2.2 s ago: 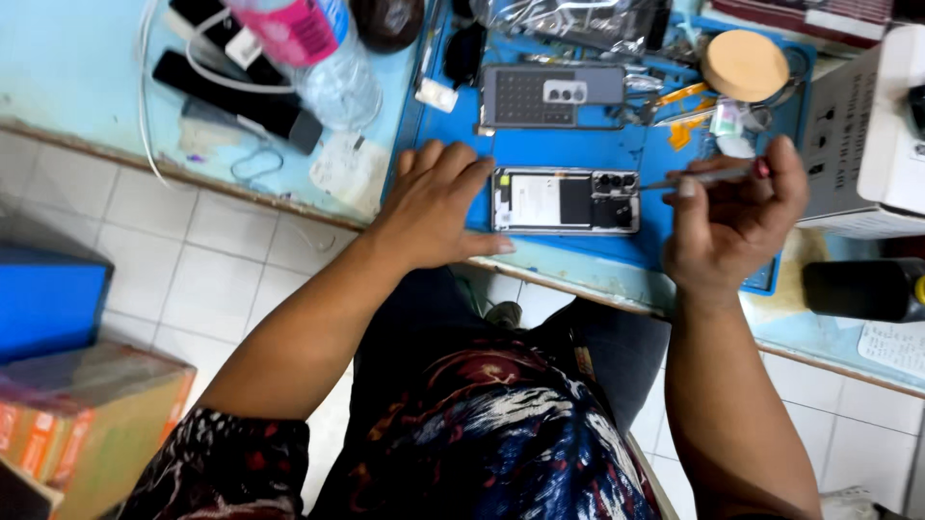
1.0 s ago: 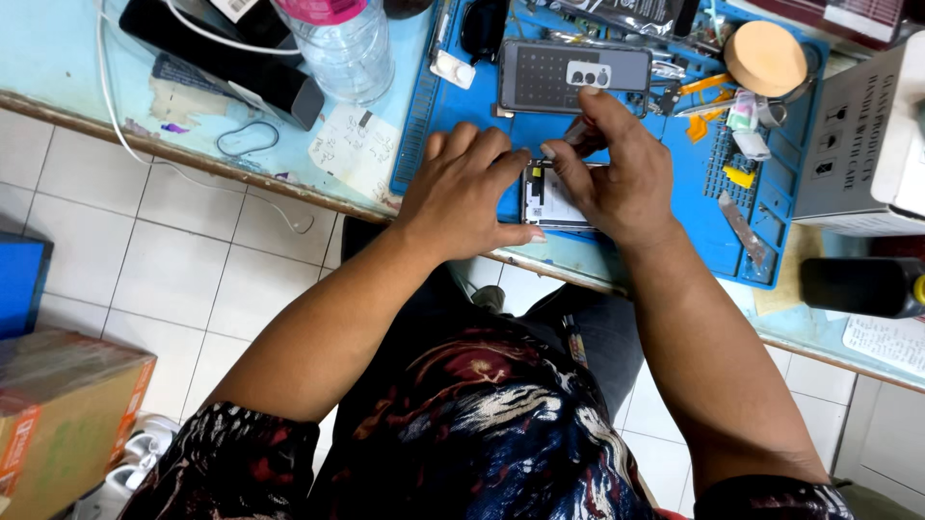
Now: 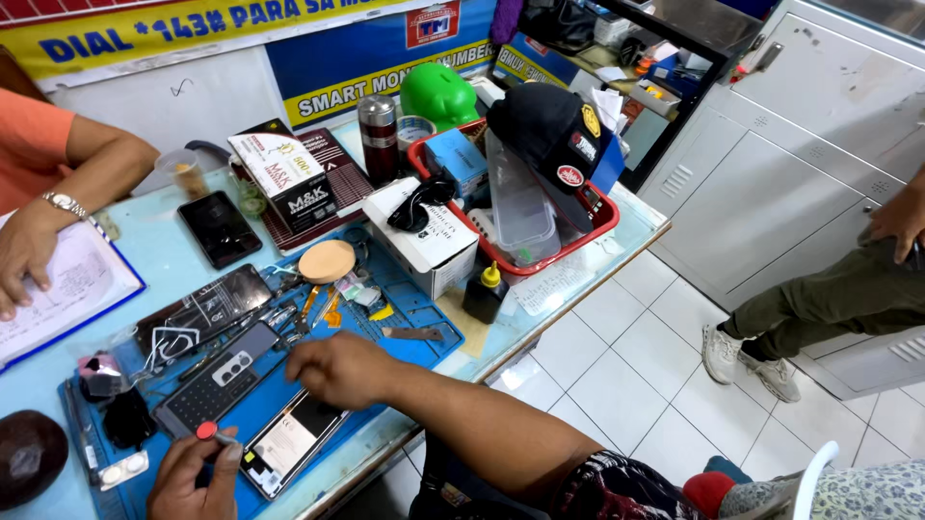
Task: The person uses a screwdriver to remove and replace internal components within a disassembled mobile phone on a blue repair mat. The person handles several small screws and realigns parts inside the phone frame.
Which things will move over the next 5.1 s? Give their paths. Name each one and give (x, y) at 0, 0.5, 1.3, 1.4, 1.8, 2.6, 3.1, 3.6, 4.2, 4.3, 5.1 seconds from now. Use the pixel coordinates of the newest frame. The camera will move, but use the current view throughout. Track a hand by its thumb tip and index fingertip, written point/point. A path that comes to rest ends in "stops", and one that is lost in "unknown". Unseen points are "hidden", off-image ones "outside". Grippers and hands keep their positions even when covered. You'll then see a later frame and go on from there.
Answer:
silver precision screwdriver with red cap: (207, 436) (220, 402) hidden hidden hidden hidden hidden hidden hidden hidden hidden
pointed metal tweezers: hidden hidden hidden hidden (160, 445) (186, 435) (305, 326) (306, 364) (193, 442) (191, 442) hidden
left hand: (236, 444)/(228, 436) (242, 424)/(237, 413) (207, 460)/(192, 447) (185, 466)/(177, 447) (149, 483)/(148, 459) (189, 478)/(185, 454) (269, 383)/(263, 381) (202, 437)/(203, 417) outside/(171, 460) outside/(173, 457) outside/(145, 513)
right hand: (312, 385)/(298, 383) (230, 447)/(236, 379) (186, 457)/(160, 438) (189, 459)/(150, 442) (174, 452)/(151, 435) (198, 428)/(169, 417) (310, 324)/(309, 305) (290, 381)/(310, 364) (179, 460)/(194, 436) (177, 458)/(190, 436) (161, 461)/(135, 448)

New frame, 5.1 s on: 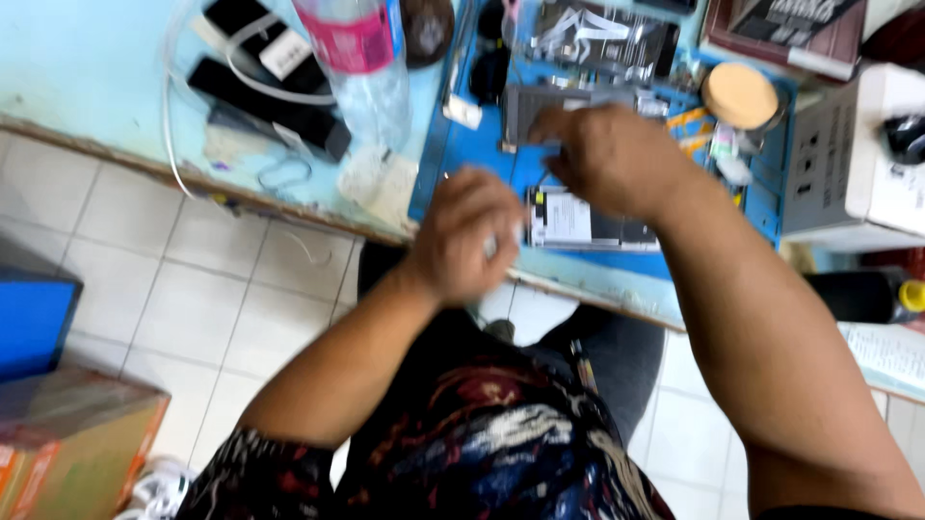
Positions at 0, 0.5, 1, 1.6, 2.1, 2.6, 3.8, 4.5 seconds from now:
pointed metal tweezers: hidden hidden hidden (573, 178) (797, 204) (650, 232) (556, 199) (573, 192)
left hand: (526, 225)/(541, 204) outside/(769, 507) (499, 181)/(499, 159) (531, 206)/(542, 173) (640, 181)/(638, 180) (532, 233)/(555, 177) (527, 249)/(533, 178) (526, 248)/(531, 176)
right hand: (544, 167)/(535, 138) (580, 178)/(564, 149) (561, 176)/(559, 151) (586, 183)/(576, 151) (779, 205)/(801, 185) (636, 234)/(664, 231) (551, 191)/(557, 163) (551, 201)/(554, 164)

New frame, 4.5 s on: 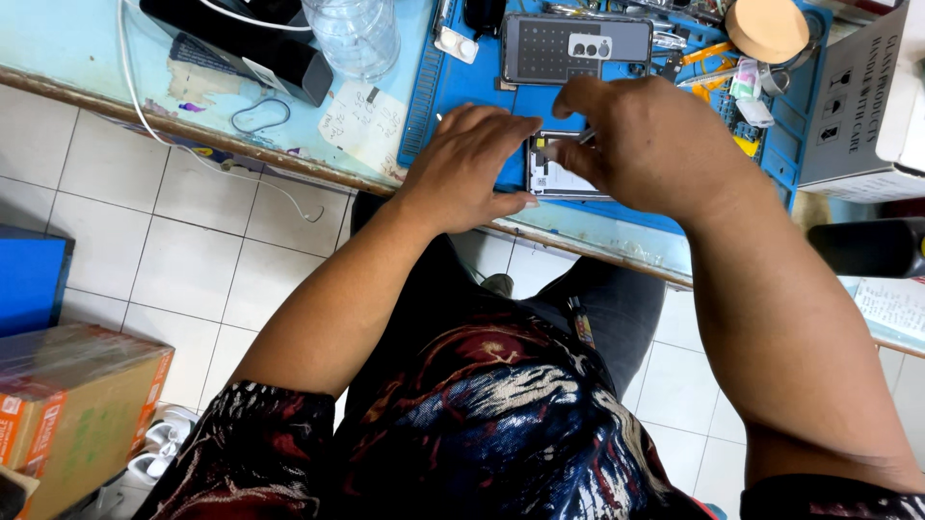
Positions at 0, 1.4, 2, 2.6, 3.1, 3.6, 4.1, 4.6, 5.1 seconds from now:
pointed metal tweezers: (582, 139) (732, 162) (583, 176) (546, 178) (544, 173) (548, 171) (566, 171) (586, 167) (583, 172)
left hand: (530, 206)/(537, 122) (578, 110)/(601, 99) (528, 211)/(541, 128) (531, 206)/(539, 125) (530, 203)/(536, 135) (530, 204)/(539, 119) (531, 206)/(538, 121) (526, 207)/(536, 161) (524, 202)/(530, 181)
right hand: (557, 151)/(562, 106) (717, 157)/(739, 152) (565, 179)/(582, 165) (550, 185)/(515, 144) (550, 176)/(519, 147) (545, 172)/(544, 146) (565, 179)/(557, 159) (582, 180)/(581, 153) (578, 180)/(573, 155)

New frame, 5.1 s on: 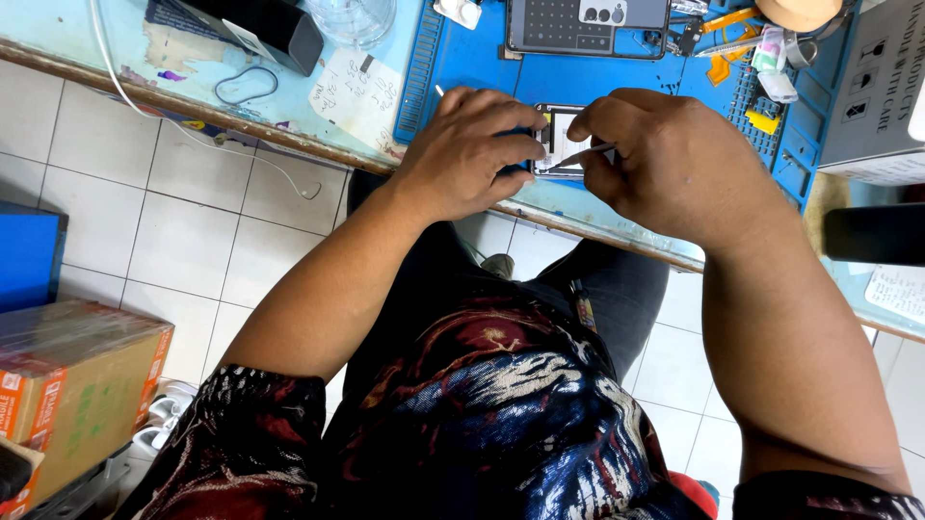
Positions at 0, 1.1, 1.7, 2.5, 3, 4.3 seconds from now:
pointed metal tweezers: (593, 152) (571, 152) (573, 150) (820, 162) (598, 159) (562, 149)
left hand: (528, 183)/(536, 160) (526, 183)/(547, 135) (531, 188)/(542, 149) (646, 98)/(658, 104) (530, 197)/(551, 139) (535, 180)/(538, 123)
right hand: (587, 161)/(582, 133) (578, 161)/(557, 127) (577, 158)/(566, 126) (822, 174)/(848, 152) (591, 158)/(603, 143) (572, 160)/(548, 129)

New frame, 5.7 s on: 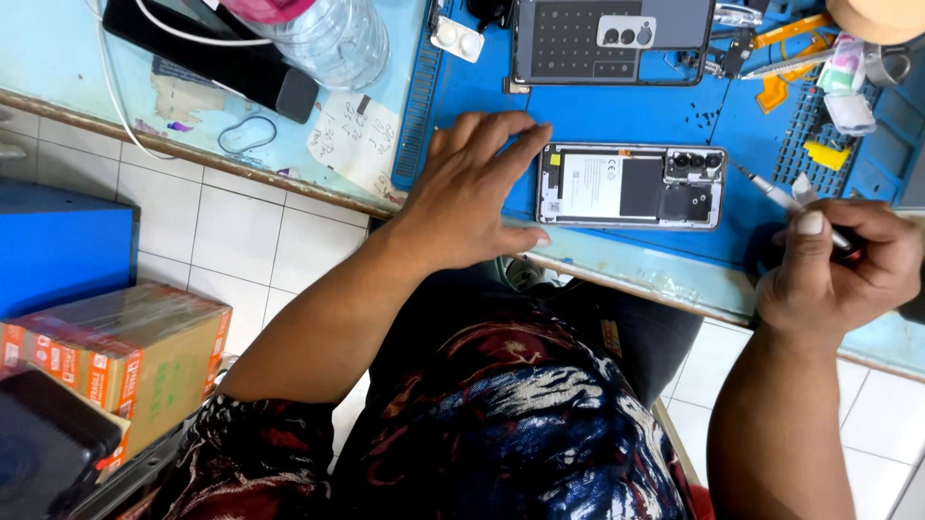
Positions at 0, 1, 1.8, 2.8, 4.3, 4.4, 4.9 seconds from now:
opened smartphone with exposed internals: (632, 186) (637, 186) (686, 155) (892, 200) (814, 172) (789, 170) (654, 106)
silver precision screwdriver with red cap: (792, 204) (781, 199) (742, 261) (745, 156) (476, 104) (480, 111) (487, 150)
left hand: (536, 243)/(542, 132) (553, 244)/(601, 153) (614, 144)/(618, 121) (642, 191)/(643, 177) (465, 120)/(446, 103) (496, 114)/(471, 84) (675, 34)/outside
right hand: (813, 218)/(826, 228) (785, 212)/(795, 222) (701, 168)/(721, 147) (894, 265)/(896, 252) (833, 235)/(836, 224) (807, 225)/(811, 217) (657, 233)/(676, 182)

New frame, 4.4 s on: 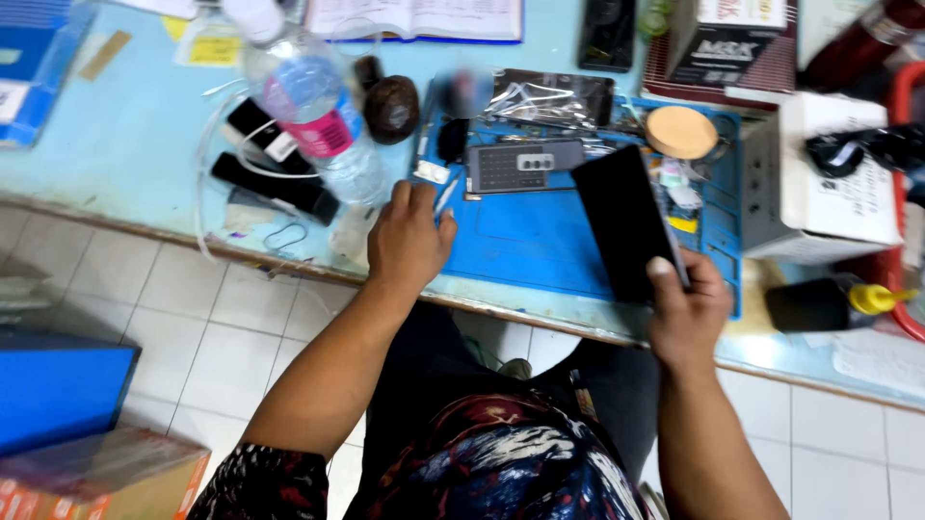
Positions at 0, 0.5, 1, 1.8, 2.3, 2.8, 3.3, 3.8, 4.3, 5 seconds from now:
opened smartphone with exposed internals: (630, 224) (548, 200) (555, 208) (567, 218) (582, 234) (601, 234) (600, 260) (605, 282) (605, 292) (482, 244)
left hand: (454, 214)/(436, 199) (549, 162)/(550, 141) (567, 180)/(547, 136) (585, 196)/(560, 138) (601, 260)/(588, 149) (605, 288)/(616, 177) (610, 298)/(630, 210) (607, 313)/(637, 238) (601, 330)/(630, 250) (487, 298)/(474, 209)
right hand: (658, 259)/(660, 255) (569, 274)/(572, 241) (573, 269)/(584, 245) (591, 244)/(604, 229) (622, 200)/(639, 184) (641, 279)/(651, 267) (633, 287)/(655, 282) (637, 278)/(654, 272) (624, 253)/(633, 237) (470, 297)/(468, 280)

